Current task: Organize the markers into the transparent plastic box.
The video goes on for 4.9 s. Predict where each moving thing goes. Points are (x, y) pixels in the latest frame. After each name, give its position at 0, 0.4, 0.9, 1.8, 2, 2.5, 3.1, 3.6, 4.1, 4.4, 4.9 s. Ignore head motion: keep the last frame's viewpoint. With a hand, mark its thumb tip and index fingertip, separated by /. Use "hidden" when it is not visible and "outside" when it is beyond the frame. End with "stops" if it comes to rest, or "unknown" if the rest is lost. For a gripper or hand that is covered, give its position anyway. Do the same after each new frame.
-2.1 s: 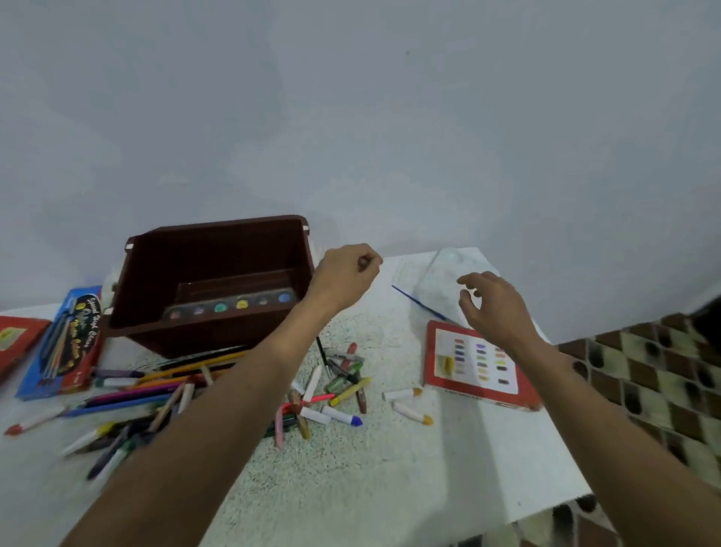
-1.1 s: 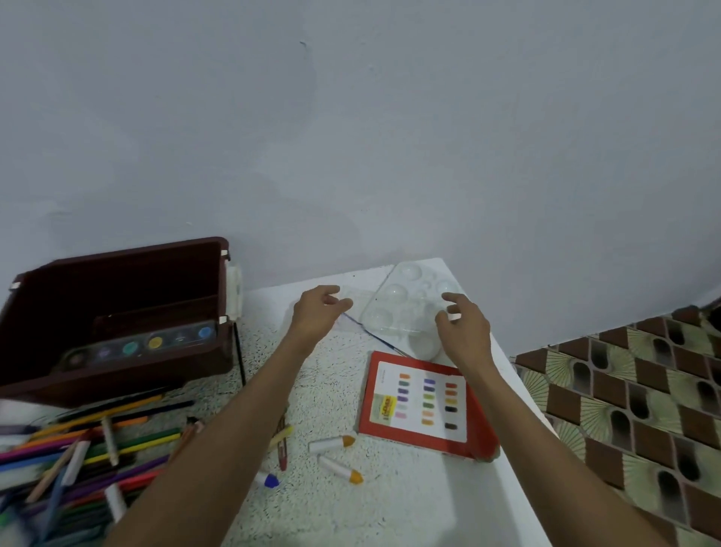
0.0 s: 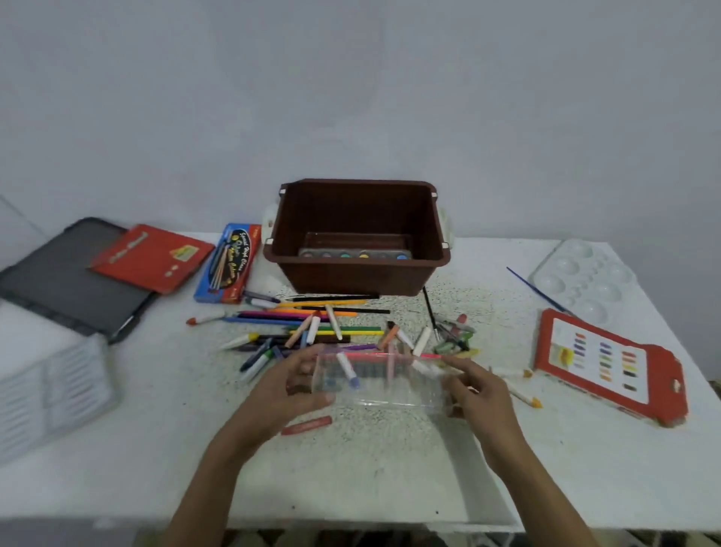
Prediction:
transparent plastic marker tray: (383, 381) (326, 385) (325, 373) (325, 403) (314, 414) (327, 404) (343, 405) (336, 428) (337, 460) (346, 426) (354, 416)
left hand: (337, 395)/(331, 347) (309, 420)/(285, 337) (329, 416)/(319, 331) (325, 388)/(329, 379) (321, 383)/(327, 377) (327, 392)/(314, 333) (291, 388)/(291, 352) (284, 414)/(287, 393) (289, 445)/(283, 428) (296, 415)/(293, 398) (314, 414)/(310, 392)
right hand: (447, 375)/(439, 359) (388, 390)/(374, 375) (370, 381)/(363, 369) (374, 384)/(366, 374) (376, 380)/(366, 370) (346, 414)/(343, 392) (387, 384)/(393, 366) (399, 404)/(396, 393) (401, 438)/(406, 439) (404, 406)/(409, 403) (407, 391)/(411, 398)

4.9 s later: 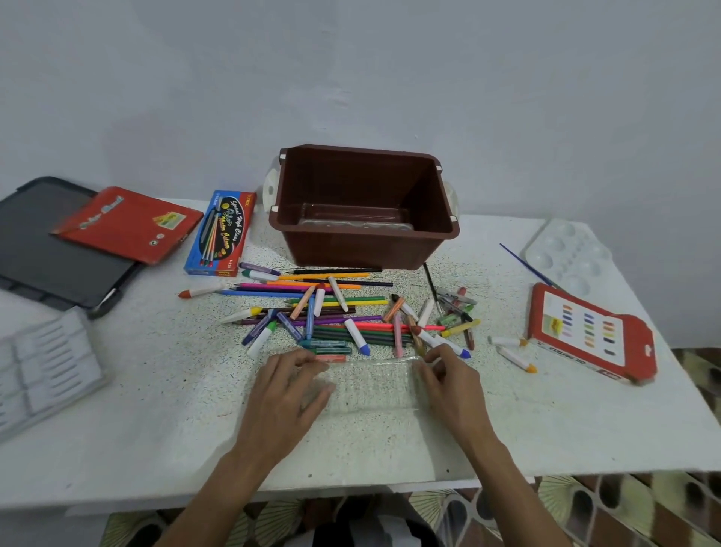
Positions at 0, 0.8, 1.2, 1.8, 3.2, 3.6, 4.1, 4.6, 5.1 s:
white marker with brown cap: (426, 336) (431, 341) (417, 370) (415, 378) (420, 389) stops
white marker with indigo cap: (453, 347) (453, 347) (453, 347) (453, 347) (453, 347) (452, 354) (430, 366) (415, 390) (409, 382)
left hand: (329, 384)/(321, 364) (349, 416)/(336, 374) (349, 414)/(335, 376) (348, 415)/(334, 378) (347, 414)/(335, 378) (347, 415)/(334, 381) (349, 414)/(329, 373) stops
right hand: (417, 360)/(422, 366) (441, 346)/(442, 349) (421, 378)/(418, 377) (420, 386)/(413, 374) (454, 357)/(448, 342) (464, 364)/(460, 355) (445, 358)/(443, 346) (424, 369)/(413, 366) (410, 385)/(407, 375)

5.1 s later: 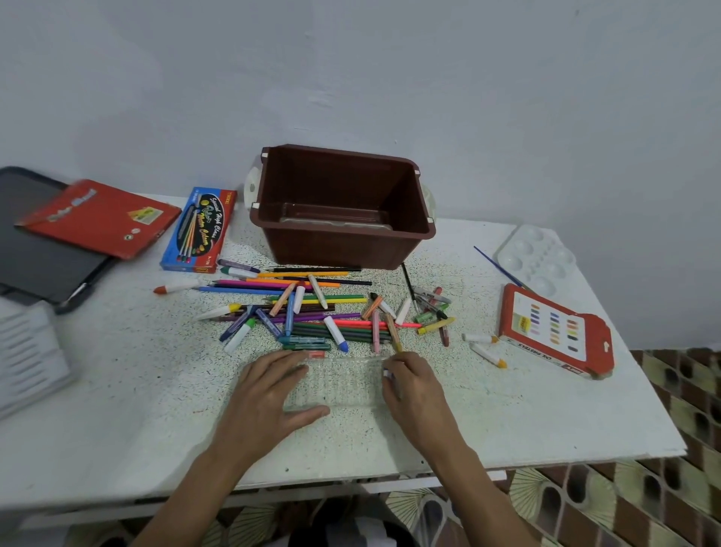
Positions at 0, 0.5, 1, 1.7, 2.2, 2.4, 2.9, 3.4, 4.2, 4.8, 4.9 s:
white marker with orange cap: (489, 355) (489, 355) (484, 355) (404, 366) (389, 383) (385, 388) hidden hidden (389, 384) stops
white marker with ochre cap: (480, 337) (480, 337) (480, 337) (480, 337) (480, 337) (480, 337) (480, 337) (480, 337) (476, 336) (418, 347) (404, 355)
left hand: (326, 408)/(303, 372) (325, 408)/(304, 371) (325, 409)/(307, 368) (329, 414)/(311, 363) (329, 409)/(316, 358) (330, 408)/(316, 357) (329, 410)/(316, 359) (325, 406)/(314, 359) (321, 411)/(318, 363) stops
right hand: (387, 380)/(384, 370) (412, 365)/(410, 350) (494, 369)/(499, 359) (418, 362)/(408, 357) (394, 360)/(381, 359) (383, 365)/(373, 357) (378, 381)/(377, 384) (381, 385)/(377, 384) (495, 351)/(485, 334) (426, 353)/(424, 346) (419, 354)/(412, 347)

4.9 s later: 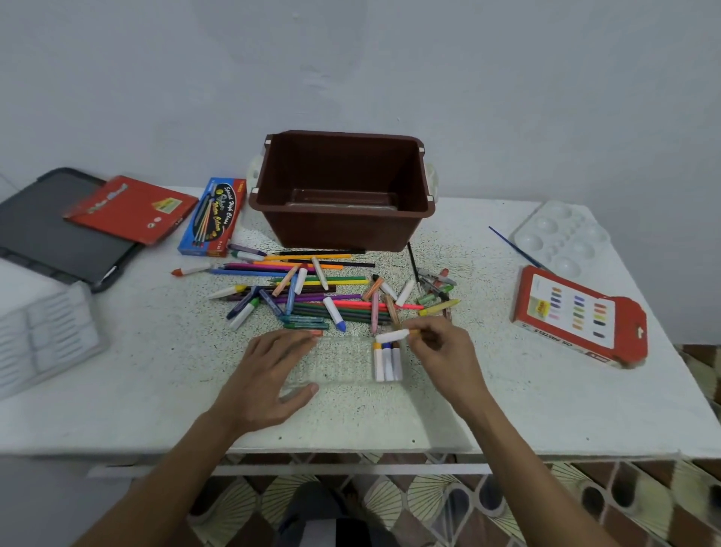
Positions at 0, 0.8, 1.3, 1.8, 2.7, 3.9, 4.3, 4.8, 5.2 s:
white marker with ochre cap: (395, 335) (369, 365) (364, 359) (367, 359) stops
all-white marker: (406, 292) (406, 292) (406, 292) (406, 292) (406, 292) (389, 299) (362, 350) (362, 360) (361, 361)
right hand: (411, 334)/(403, 327) (370, 343)/(364, 340) (369, 360)/(368, 360) (371, 363)/(367, 358) (380, 345)/(375, 336) (386, 294)/(389, 276) (359, 345)/(355, 326) (362, 356)/(363, 336) (362, 357)/(366, 345)

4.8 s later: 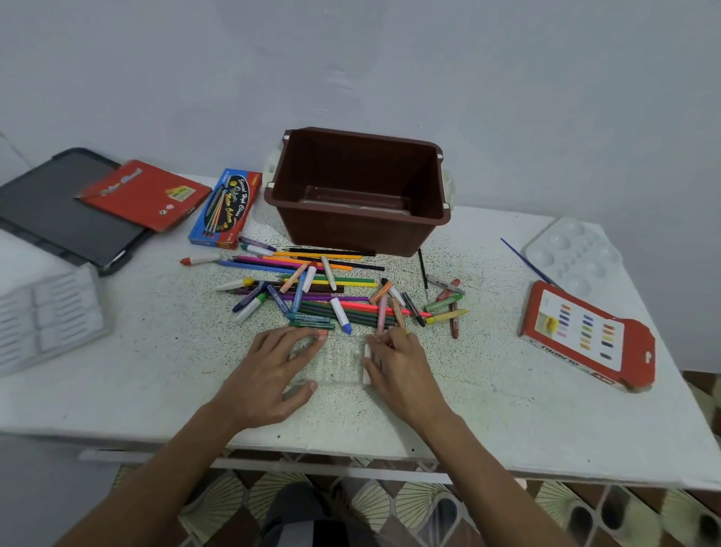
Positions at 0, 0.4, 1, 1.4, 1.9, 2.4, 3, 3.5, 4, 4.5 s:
white marker with blue cap: (341, 316) (341, 316) (341, 316) (341, 316) (345, 321) (355, 323) (357, 363) stops
left hand: (315, 381)/(320, 337) (314, 381)/(321, 336) (315, 382)/(322, 337) (309, 363)/(310, 335) (335, 322)/(349, 317) (362, 332)/(363, 304) (358, 356)/(358, 330) (356, 363)/(358, 345) (345, 366)/(349, 347) (329, 387)/(331, 350)
right hand: (366, 360)/(369, 340) (367, 361)/(371, 349) (368, 371)/(375, 348) (374, 385)/(383, 355) (373, 384)/(384, 354) (372, 384)/(383, 352) (373, 383)/(384, 354) (374, 384)/(384, 353) (373, 385)/(384, 353) (398, 332)/(397, 313)

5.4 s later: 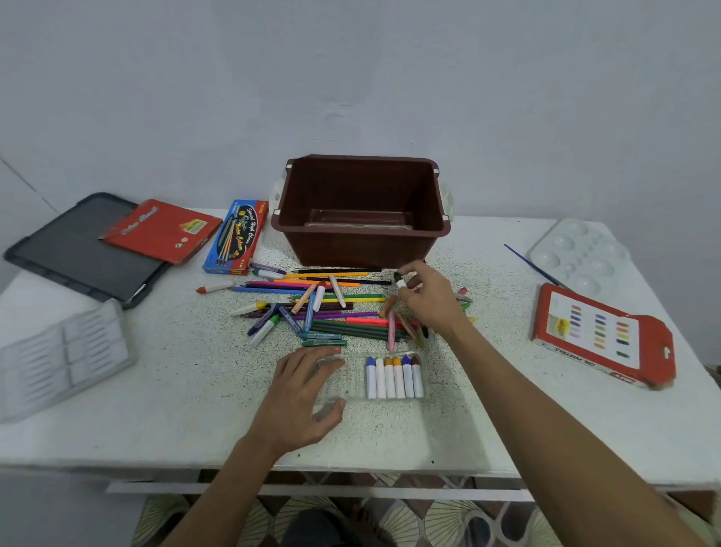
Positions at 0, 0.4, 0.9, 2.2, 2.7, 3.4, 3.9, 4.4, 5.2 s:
white marker with black cap: (401, 285) (372, 339) (363, 372) (362, 378) stops
white marker with red cap: (319, 297) (319, 297) (319, 297) (319, 297) (322, 290) (334, 317) (353, 377) stops
left hand: (342, 400)/(342, 365) (339, 386)/(342, 360) (336, 386)/(340, 357) (333, 378)/(337, 355) (328, 289)/(319, 282) (335, 311)/(334, 301) (352, 370)/(353, 346) (352, 376)/(351, 355) (268, 337)/(263, 320)
right hand: (402, 288)/(400, 273) (370, 337)/(371, 317) (353, 369)/(358, 347) (379, 405)/(389, 370) (382, 401)/(389, 370) stops

